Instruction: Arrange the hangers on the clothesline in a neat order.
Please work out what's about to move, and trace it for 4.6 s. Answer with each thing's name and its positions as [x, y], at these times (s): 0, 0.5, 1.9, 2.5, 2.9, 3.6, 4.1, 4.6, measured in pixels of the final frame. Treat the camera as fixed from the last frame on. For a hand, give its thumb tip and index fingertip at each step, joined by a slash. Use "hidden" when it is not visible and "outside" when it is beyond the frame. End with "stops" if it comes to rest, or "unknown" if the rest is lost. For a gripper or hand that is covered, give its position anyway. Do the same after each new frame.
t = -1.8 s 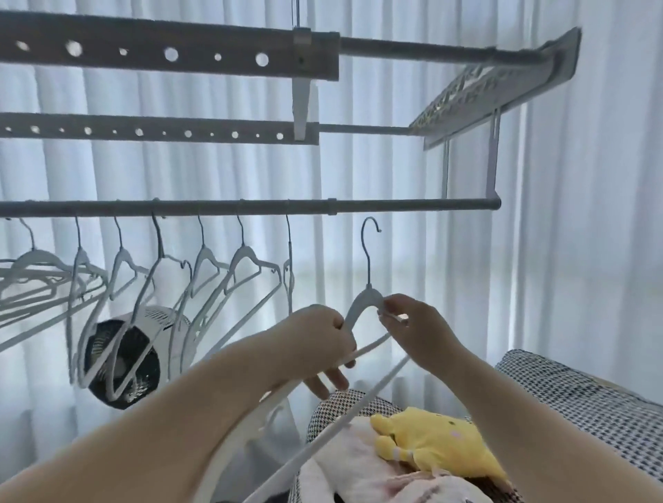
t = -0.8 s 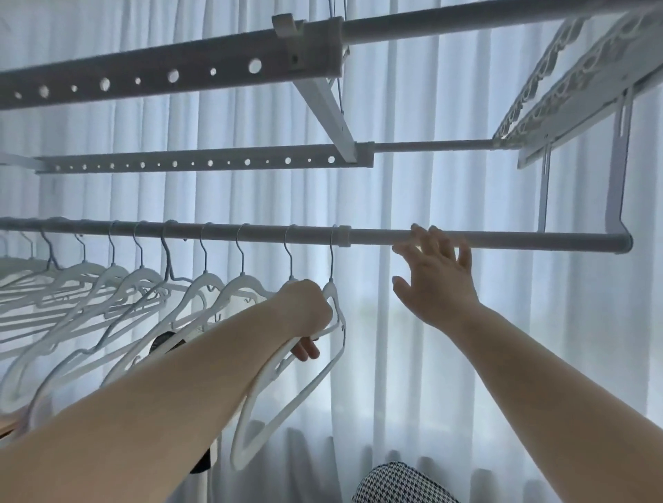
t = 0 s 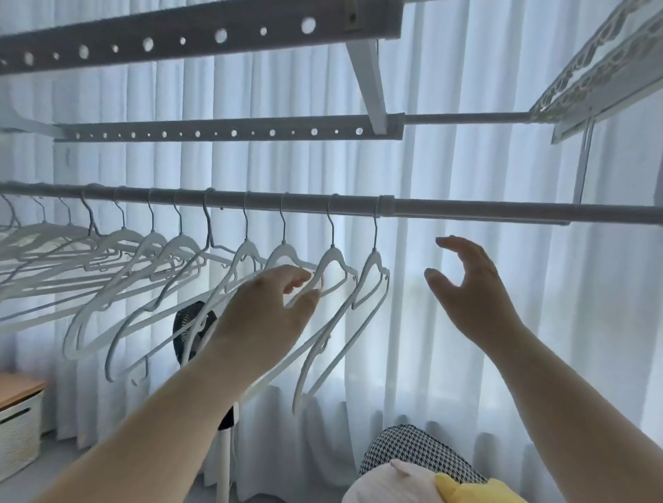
white plastic hanger: [347, 327] [347, 327] [373, 327] [375, 325] [379, 330] [383, 331] [380, 338] [380, 338]
white plastic hanger: [316, 301] [316, 301] [319, 319] [310, 320] [310, 319] [317, 326] stops
white plastic hanger: [264, 285] [264, 285] [264, 285] [264, 285] [264, 285] [264, 285] [258, 304] [264, 307]
left hand: [315, 279]/[314, 267] [263, 366]/[263, 315] [282, 384]/[291, 358] [267, 383]/[277, 351] [265, 383]/[272, 341] [146, 365]/[175, 330] [180, 350]/[193, 323] [208, 378]/[230, 364]
right hand: [425, 267]/[431, 233] [309, 336]/[340, 321] [336, 378]/[345, 344] [373, 382]/[375, 357] [361, 385]/[369, 357] [330, 306]/[344, 285] [315, 222]/[319, 188] [312, 224]/[316, 193]

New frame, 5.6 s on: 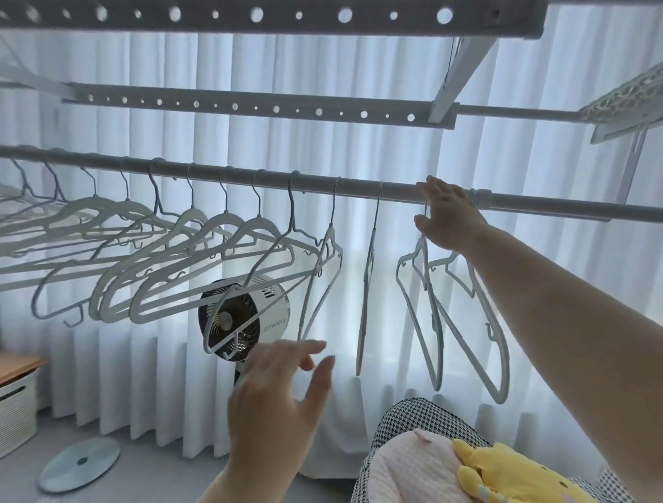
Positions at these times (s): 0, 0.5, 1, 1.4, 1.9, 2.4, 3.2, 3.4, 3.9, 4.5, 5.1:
white plastic hanger: [321, 282] [318, 287] [316, 301] stops
dark gray wire hanger: [264, 285] [264, 285] [264, 285] [264, 285] [252, 289] stops
white plastic hanger: [220, 268] [220, 268] [220, 268] [220, 268] [220, 268] [220, 268] [228, 270] [225, 273] [238, 284] [232, 284] [226, 282]
white plastic hanger: [181, 264] [181, 264] [181, 264] [181, 264] [181, 264] [181, 264] [181, 264] [181, 264] [181, 264] [190, 270] [201, 276]
left hand: [334, 358]/[331, 339] [306, 337]/[304, 312] [301, 342]/[289, 322] [230, 332]/[216, 293] [235, 335]/[237, 317] [176, 324]/[182, 290] [185, 323]/[202, 291] [188, 329]/[201, 289] [165, 337]/[182, 299] [144, 312]/[151, 280] [178, 324]/[179, 292]
right hand: [419, 214]/[416, 180] [396, 218]/[393, 185] [381, 223]/[381, 189] [350, 220]/[351, 188] [340, 224]/[342, 192] [288, 181]/[283, 154] [250, 172]/[252, 168] stops

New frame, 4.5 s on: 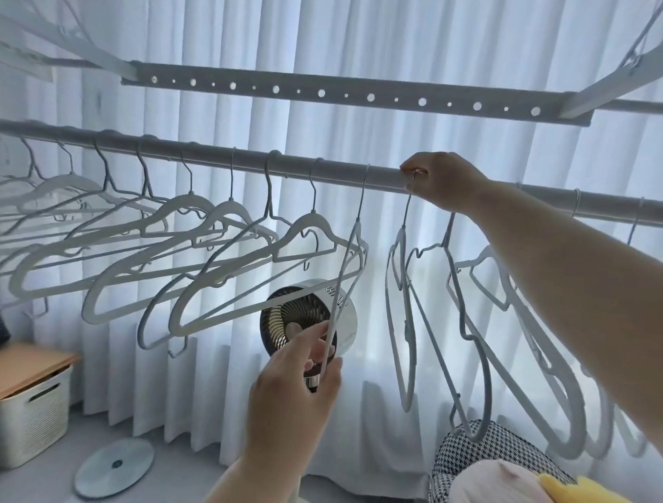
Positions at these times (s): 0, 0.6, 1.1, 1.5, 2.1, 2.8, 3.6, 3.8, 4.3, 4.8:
white plastic hanger: [402, 316] [403, 316] [397, 310] [395, 312] [415, 319] stops
white plastic hanger: [344, 296] [356, 303] [360, 306] [360, 306] [360, 306] [360, 306] [360, 306] [360, 306] [350, 300] [350, 296]
white plastic hanger: [271, 275] [271, 275] [271, 275] [291, 281] [281, 275] [268, 271] [277, 277] stops
left hand: [342, 365]/[334, 317] [378, 381]/[367, 334] [280, 319]/[240, 276] [279, 334]/[281, 337] [259, 314]/[267, 304] [227, 305]/[241, 289] [253, 313]/[239, 274] [272, 308]/[265, 270] [365, 366]/[348, 336] [354, 367]/[352, 340]
right hand: [409, 172]/[400, 168] [412, 173]/[403, 167] [408, 178]/[401, 169] [406, 177]/[399, 167] [323, 162]/[315, 144] [301, 166]/[303, 159] [327, 153]/[331, 132] [360, 160]/[364, 142] [363, 172]/[368, 160] [366, 174]/[368, 163]

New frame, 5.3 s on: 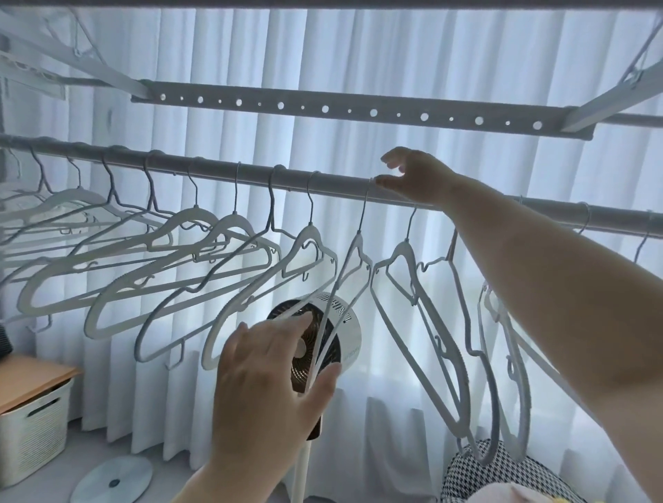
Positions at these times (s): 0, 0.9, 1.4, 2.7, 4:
white plastic hanger: [422, 332] [414, 325] [410, 317] [404, 327] [404, 327]
left hand: [333, 363]/[311, 322] [443, 406]/[426, 376] [407, 394]/[407, 372] [204, 351]/[220, 330] [302, 356]/[296, 361]
right hand: [374, 177]/[380, 159] [407, 198]/[408, 186] [407, 199]/[407, 187] [300, 179]/[303, 160] [316, 183]/[310, 174]

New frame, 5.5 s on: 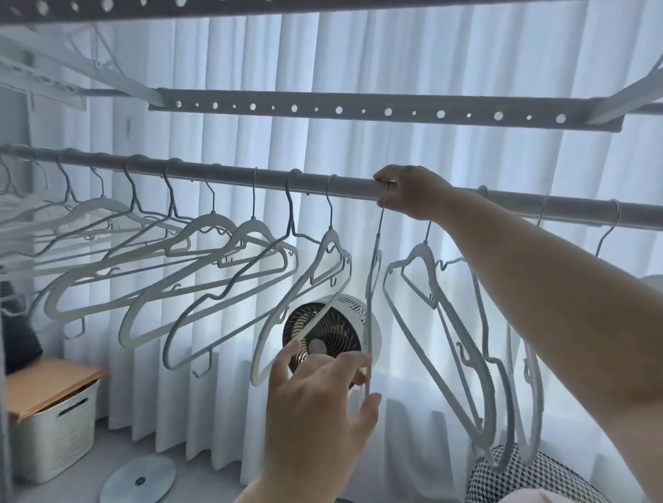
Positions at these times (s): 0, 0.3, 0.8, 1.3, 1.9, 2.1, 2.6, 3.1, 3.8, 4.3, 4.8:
dark gray wire hanger: [254, 301] [254, 301] [254, 301] [254, 301] [254, 301] [254, 301] [254, 301] [252, 295] [241, 287] [241, 289] [243, 293]
left hand: [381, 398]/[374, 369] [380, 396]/[374, 362] [295, 330]/[287, 307] [241, 321]/[221, 293] [260, 370]/[252, 353] [265, 344]/[259, 333] [253, 315]/[244, 316] [220, 337]/[218, 348] [179, 323]/[198, 328] [173, 367]/[189, 327] [205, 361]/[202, 336]
right hand: [379, 196]/[374, 177] [380, 197]/[376, 178] [373, 197]/[369, 178] [372, 197]/[368, 178] [374, 197]/[372, 178] [375, 198]/[372, 179] [371, 195]/[370, 171] [336, 178]/[337, 153] [279, 184]/[289, 165] stops

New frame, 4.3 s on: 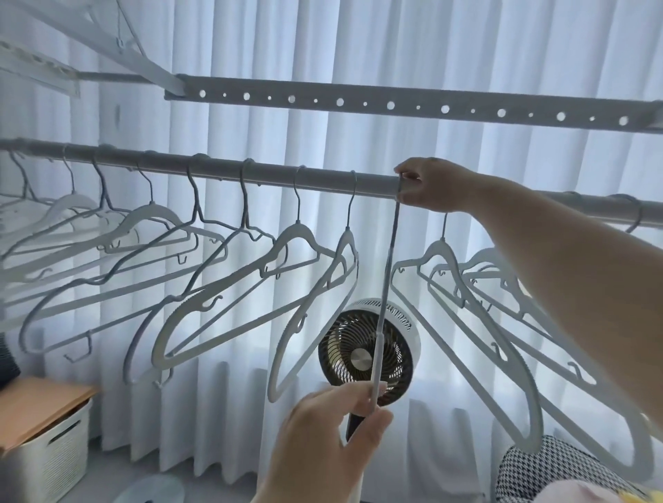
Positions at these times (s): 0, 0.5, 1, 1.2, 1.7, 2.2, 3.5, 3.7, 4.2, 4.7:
dark gray wire hanger: [384, 316] [381, 320] [384, 327] [383, 329] [394, 336] stops
white plastic hanger: [318, 309] [318, 309] [318, 309] [318, 309] [317, 298] [311, 295] [337, 313] stops
white plastic hanger: [254, 292] [254, 292] [254, 292] [254, 292] [254, 292] [254, 292] [254, 292] [254, 292] [264, 277] [262, 285]
left hand: [393, 434]/[403, 380] [405, 417]/[417, 390] [409, 367]/[388, 346] [332, 322]/[324, 310] [292, 356]/[280, 345] [287, 330]/[289, 326] [284, 359]/[281, 347] [219, 327]/[213, 304] [179, 310]/[165, 283] [194, 316]/[198, 316]
right hand: [399, 191]/[393, 166] [397, 193]/[389, 167] [398, 191]/[387, 167] [395, 194]/[389, 167] [349, 182]/[343, 165] [338, 183]/[335, 172] [333, 172]/[333, 147] [316, 172]/[314, 149] [279, 173]/[280, 158] [285, 174]/[284, 164]

